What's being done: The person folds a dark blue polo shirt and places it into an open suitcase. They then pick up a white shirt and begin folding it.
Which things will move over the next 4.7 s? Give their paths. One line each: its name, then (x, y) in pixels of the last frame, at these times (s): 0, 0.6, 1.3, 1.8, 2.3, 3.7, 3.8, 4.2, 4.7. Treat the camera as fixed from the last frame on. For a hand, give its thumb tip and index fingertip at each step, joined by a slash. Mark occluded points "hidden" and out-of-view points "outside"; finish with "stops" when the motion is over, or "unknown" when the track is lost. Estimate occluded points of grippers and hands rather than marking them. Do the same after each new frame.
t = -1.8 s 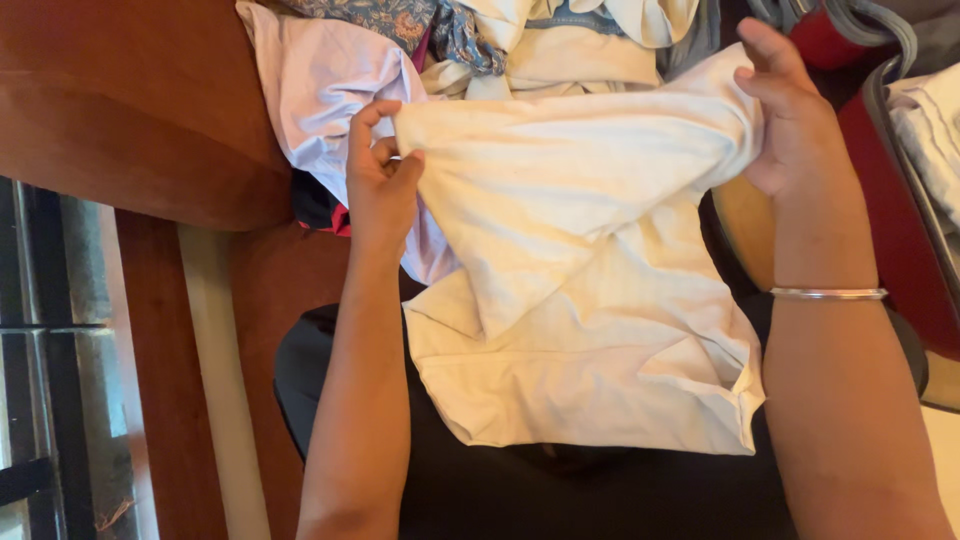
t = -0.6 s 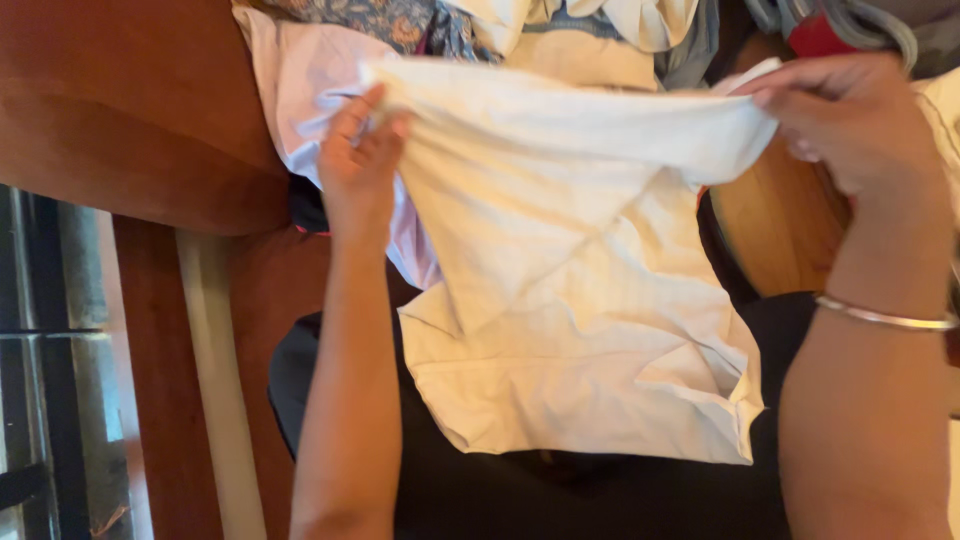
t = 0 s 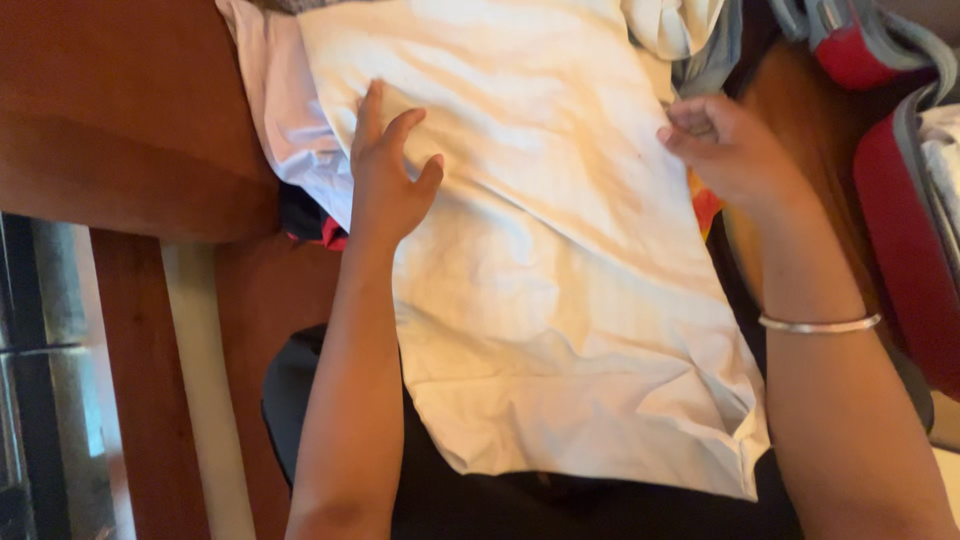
white shirt: (547, 240) (536, 246) (536, 236) (523, 232) (522, 229) (540, 207) (536, 210) (549, 255) (534, 224)
left hand: (439, 159)/(423, 114) (403, 243)/(367, 263) (344, 190)/(345, 197) (337, 189)/(340, 157) (222, 180)/(232, 164) (315, 194)/(169, 133) (302, 189)/(153, 130) (215, 210)/(81, 163) (317, 177)/(266, 116)
right hand: (659, 134)/(667, 114) (654, 143)/(669, 151) (727, 119)/(711, 129) (704, 123)/(693, 114) (892, 92)/(862, 86) (826, 147)/(943, 22) (821, 149)/(941, 27) (864, 173)/(897, 83) (767, 112)/(845, 7)

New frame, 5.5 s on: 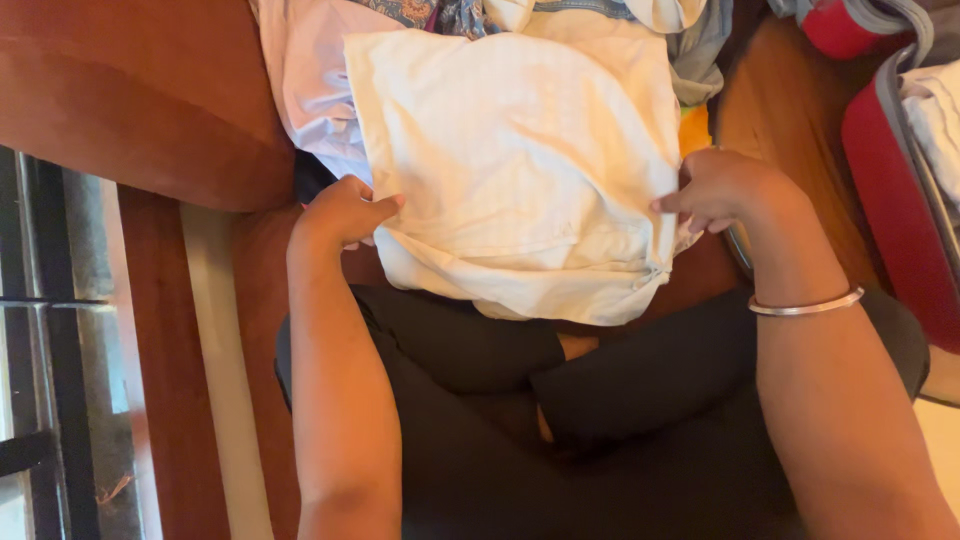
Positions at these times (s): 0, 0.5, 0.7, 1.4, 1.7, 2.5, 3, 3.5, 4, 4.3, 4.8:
white shirt: (518, 177) (512, 173) (510, 170) (520, 165) (520, 155) (521, 158) (523, 155) (522, 153) (520, 145) (532, 145) (539, 186)
left hand: (401, 204)/(368, 210) (409, 258)/(378, 245) (397, 279)/(399, 233) (394, 245)/(384, 235) (392, 242)/(378, 232) (383, 203)/(375, 206) (397, 225)/(373, 220) (390, 223)/(377, 215) (374, 191)/(381, 195) (355, 177)/(350, 145) (392, 202)/(379, 202)
right hand: (653, 210)/(677, 212) (621, 293)/(653, 282) (634, 285)/(648, 293) (670, 233)/(641, 243) (671, 215)/(657, 187) (688, 172)/(692, 168) (668, 208)/(683, 203) (664, 195)/(663, 185) (665, 188)/(658, 186) (704, 141)/(687, 124) (670, 186)/(689, 186)

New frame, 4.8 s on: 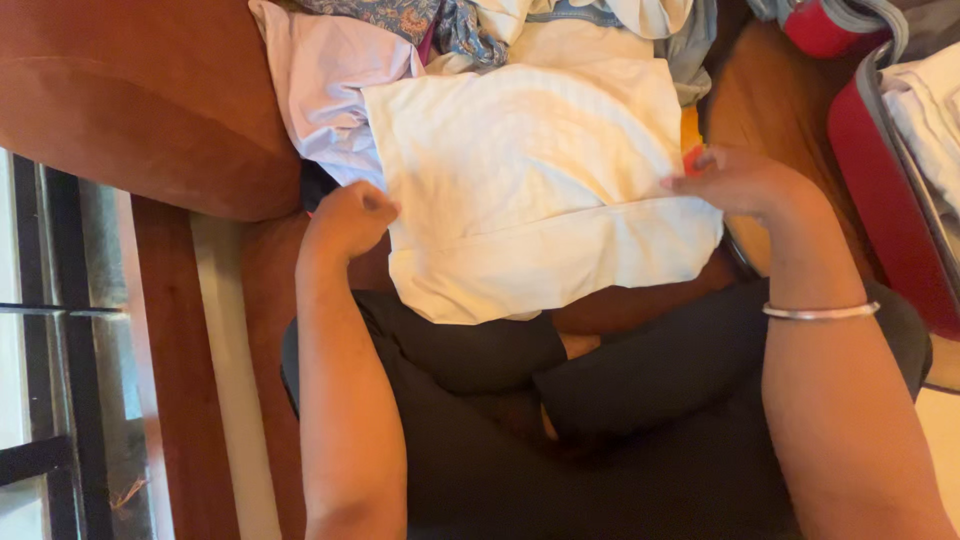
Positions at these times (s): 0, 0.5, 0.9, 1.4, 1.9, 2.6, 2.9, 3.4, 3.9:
white shirt: (537, 192) (533, 191) (536, 190) (543, 169) (522, 160) (566, 156) (543, 196) stops
left hand: (395, 210)/(383, 210) (407, 194)/(391, 208) (372, 159)/(358, 157) (365, 142)/(364, 126) (338, 136)/(319, 108) (340, 131)/(323, 121) (299, 127)/(291, 133) (351, 153)/(329, 140) (396, 197)/(415, 163)
right hand: (663, 189)/(682, 188) (667, 137)/(673, 146) (700, 114)/(683, 129) (739, 86)/(716, 95) (682, 154)/(683, 106) (754, 85)/(764, 94) (776, 68)/(752, 103) (676, 130)/(684, 124) (647, 254)/(616, 244)

